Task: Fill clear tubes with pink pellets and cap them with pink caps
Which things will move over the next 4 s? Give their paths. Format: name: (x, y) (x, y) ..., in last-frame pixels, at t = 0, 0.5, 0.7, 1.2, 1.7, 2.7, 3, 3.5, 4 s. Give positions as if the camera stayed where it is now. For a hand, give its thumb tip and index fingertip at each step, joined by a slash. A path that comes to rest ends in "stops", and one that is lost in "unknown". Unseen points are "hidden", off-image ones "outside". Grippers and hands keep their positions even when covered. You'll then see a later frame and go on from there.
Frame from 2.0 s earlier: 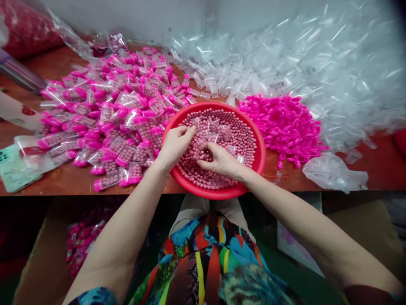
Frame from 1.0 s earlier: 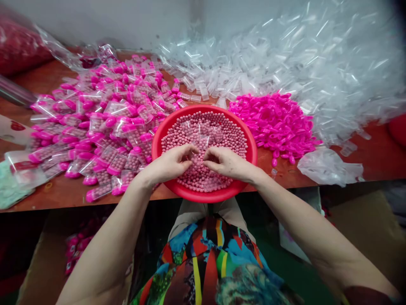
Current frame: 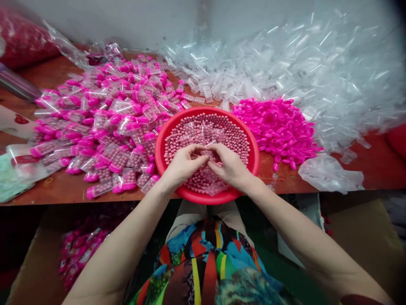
clear tube of pink pellets: (206, 154) (210, 141) (219, 138) (215, 134) hidden hidden hidden hidden hidden
clear tube of pink pellets: hidden hidden hidden hidden hidden (197, 164) (195, 155) (201, 156) (207, 154)
left hand: (209, 158)/(209, 150) (207, 143)/(210, 141) (213, 146)/(216, 141) (213, 140)/(213, 137) (219, 144)/(218, 145) (184, 144)/(186, 145) (197, 159)/(194, 147) (184, 154)/(189, 144) (193, 151)/(195, 149)
right hand: (208, 162)/(205, 151) (205, 186)/(199, 181) (202, 188)/(198, 187) (195, 184)/(194, 186) (204, 180)/(206, 172) (195, 172)/(193, 164) (198, 162)/(197, 154) (216, 157)/(212, 153) (219, 153)/(218, 157)

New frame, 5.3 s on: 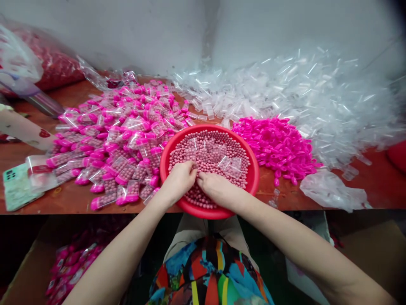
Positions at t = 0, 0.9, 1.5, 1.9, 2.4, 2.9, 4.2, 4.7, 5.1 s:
clear tube of pink pellets: hidden (207, 157) (214, 156) (235, 168) (226, 179) (224, 182) (214, 184) (214, 182) (215, 186)
pink cap: hidden hidden hidden hidden hidden (285, 176) (218, 173) (217, 170) (217, 175)
left hand: (195, 169)/(198, 171) (197, 163)/(200, 161) (217, 160)/(216, 160) (240, 169)/(237, 167) (225, 169)/(228, 172) (224, 172)/(226, 177) (213, 175)/(219, 176) (218, 175)/(221, 174) (219, 176)/(223, 178)
right hand: (204, 184)/(199, 185) (204, 162)/(208, 153) (222, 161)/(219, 154) (255, 178)/(252, 172) (262, 173)/(259, 169) (283, 173)/(282, 175) (227, 177)/(218, 172) (224, 174)/(219, 170) (225, 180)/(218, 177)

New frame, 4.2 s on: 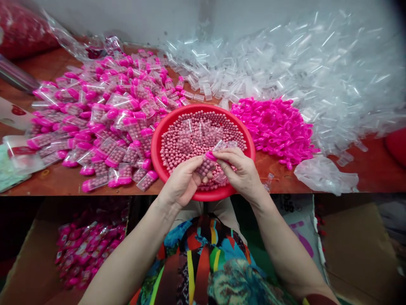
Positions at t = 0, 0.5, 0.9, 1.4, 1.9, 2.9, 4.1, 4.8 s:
clear tube of pink pellets: (206, 168) (205, 165) (207, 169) (212, 172) (209, 172) (143, 113) hidden hidden
pink cap: (211, 157) (209, 153) (209, 158) (219, 165) (212, 165) (144, 103) hidden hidden
clear tube of pink pellets: hidden hidden hidden hidden hidden (192, 143) (220, 148) (218, 153)
left hand: (205, 159)/(211, 159) (210, 159)/(213, 157) (211, 159)/(215, 162) (222, 170)/(221, 168) (218, 166)/(220, 168) (166, 120)/(159, 110) (228, 147)/(217, 139) (221, 149)/(218, 143)
right hand: (220, 161)/(210, 155) (217, 158)/(211, 153) (218, 164)/(210, 161) (234, 153)/(213, 134) (228, 144)/(204, 131) (187, 150)/(189, 143) (253, 144)/(247, 137) (255, 161)/(252, 166)

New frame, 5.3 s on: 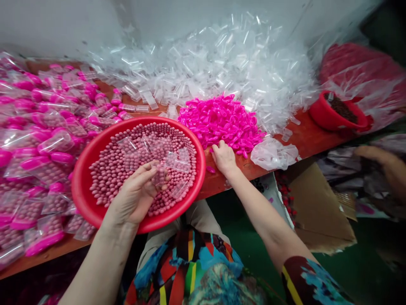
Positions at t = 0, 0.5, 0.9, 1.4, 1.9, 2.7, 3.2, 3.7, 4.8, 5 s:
clear tube of pink pellets: (159, 175) (164, 174) (160, 181) (148, 186) (147, 192) (146, 192) (148, 192) (145, 190) (146, 195) (146, 189)
pink cap: (216, 146) (209, 150) (163, 170) (150, 172) (146, 178) (144, 179) (149, 179) stops
left hand: (158, 171)/(157, 164) (164, 176)/(163, 164) (162, 180)/(164, 166) (147, 185)/(149, 175) (149, 182)/(150, 175) (147, 182)/(148, 176) (149, 183)/(149, 175) (147, 182)/(148, 174) (159, 187)/(161, 183) (148, 180)/(152, 174)
right hand: (213, 151)/(213, 150) (209, 153)/(209, 150) (170, 172)/(163, 170) (157, 174)/(150, 169) (153, 179)/(144, 179) (150, 178)/(145, 180) (156, 177)/(151, 176) (153, 178)/(146, 178) (140, 162)/(136, 153) (149, 164)/(148, 151)

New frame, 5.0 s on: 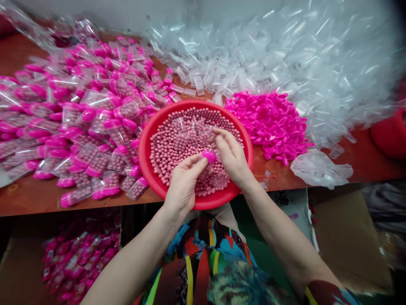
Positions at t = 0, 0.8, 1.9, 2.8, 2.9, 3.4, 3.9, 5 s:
clear tube of pink pellets: hidden hidden (229, 162) (227, 169) (225, 170) (225, 173) (224, 178) (218, 169)
pink cap: hidden hidden (267, 168) (231, 158) (229, 158) (228, 160) (224, 166) (216, 156)
left hand: (211, 159)/(209, 155) (172, 105)/(160, 96) (242, 169)/(226, 146) (229, 166)/(230, 161) (228, 166)/(229, 163) (229, 166)/(230, 165) (230, 169)/(230, 167) (224, 161)/(223, 157)
right hand: (215, 145)/(209, 132) (206, 166)/(212, 137) (272, 169)/(271, 166) (236, 166)/(230, 156) (237, 165)/(232, 157) (236, 166)/(229, 162) (235, 176)/(224, 168) (211, 176)/(215, 143)

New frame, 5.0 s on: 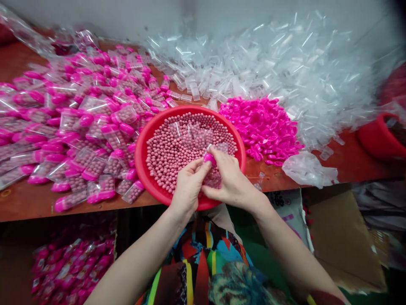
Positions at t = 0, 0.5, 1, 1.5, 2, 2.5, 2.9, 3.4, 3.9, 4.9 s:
clear tube of pink pellets: (210, 171) (191, 163) hidden hidden hidden hidden hidden hidden hidden hidden
pink cap: (208, 158) (192, 154) hidden hidden hidden hidden hidden hidden hidden hidden
clear tube of pink pellets: hidden hidden (196, 137) (202, 151) (206, 163) (215, 168) (211, 168) (209, 170) (204, 174) (207, 174)
pink cap: hidden hidden hidden hidden (258, 154) (233, 155) (214, 154) (210, 158) (205, 162) (210, 162)
left hand: (215, 163)/(215, 159) (203, 154)/(200, 154) (188, 145)/(184, 133) (209, 156)/(205, 151) (215, 165)/(206, 159) (220, 170)/(216, 165) (219, 178)/(220, 159) (215, 169)/(216, 161) (208, 166)/(207, 162) (209, 163)/(214, 168)
right hand: (204, 178)/(207, 146) (186, 167)/(186, 148) (199, 140)/(199, 139) (208, 149)/(205, 148) (257, 153)/(256, 152) (239, 162)/(238, 150) (220, 159)/(217, 154) (218, 161)/(213, 156) (214, 171)/(203, 163) (199, 177)/(206, 152)

